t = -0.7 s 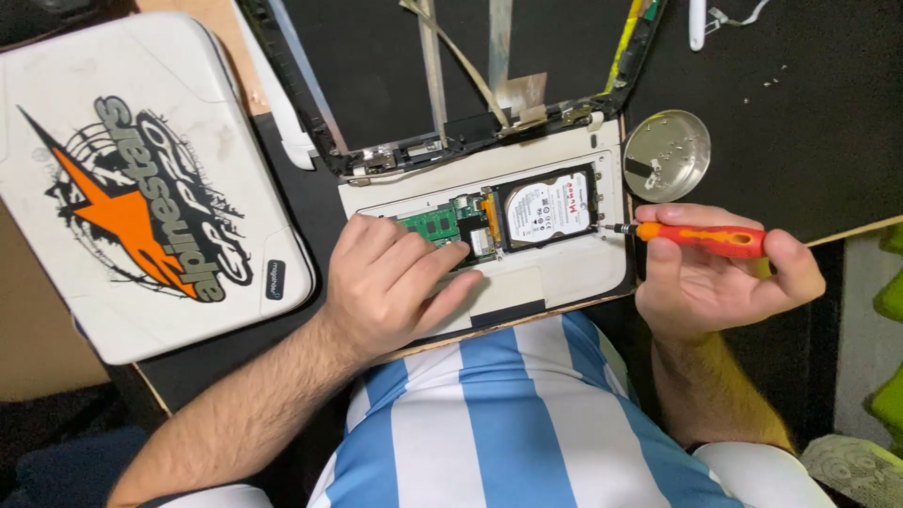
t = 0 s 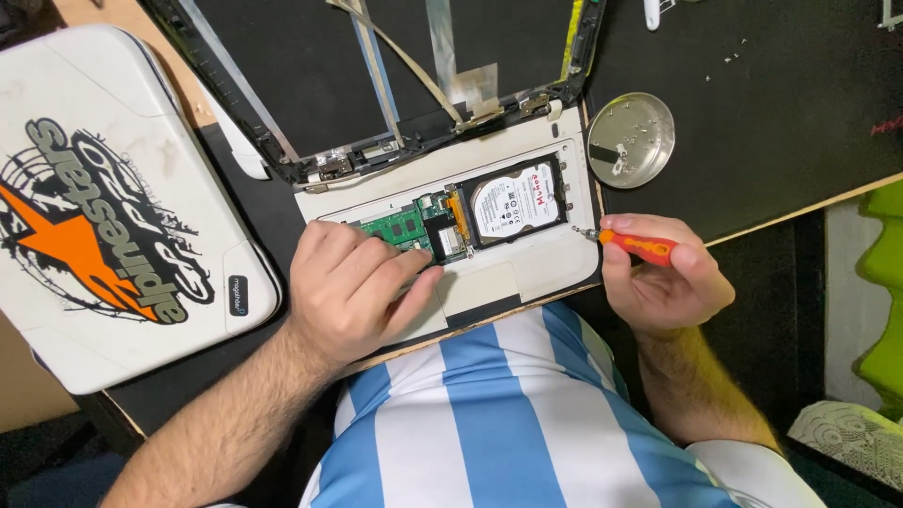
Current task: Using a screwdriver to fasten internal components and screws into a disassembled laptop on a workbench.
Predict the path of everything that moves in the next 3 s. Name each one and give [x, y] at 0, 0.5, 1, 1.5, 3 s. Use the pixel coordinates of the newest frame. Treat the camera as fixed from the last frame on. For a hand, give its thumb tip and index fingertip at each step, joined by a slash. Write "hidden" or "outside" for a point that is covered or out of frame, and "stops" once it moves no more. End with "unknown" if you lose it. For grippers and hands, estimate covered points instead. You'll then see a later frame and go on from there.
orange and red screwdriver: [628, 244] [616, 239] stops
right hand: [605, 242]/[685, 251] [594, 240]/[660, 245] [595, 238]/[643, 235] [589, 230]/[629, 238] [605, 245]/[641, 240]

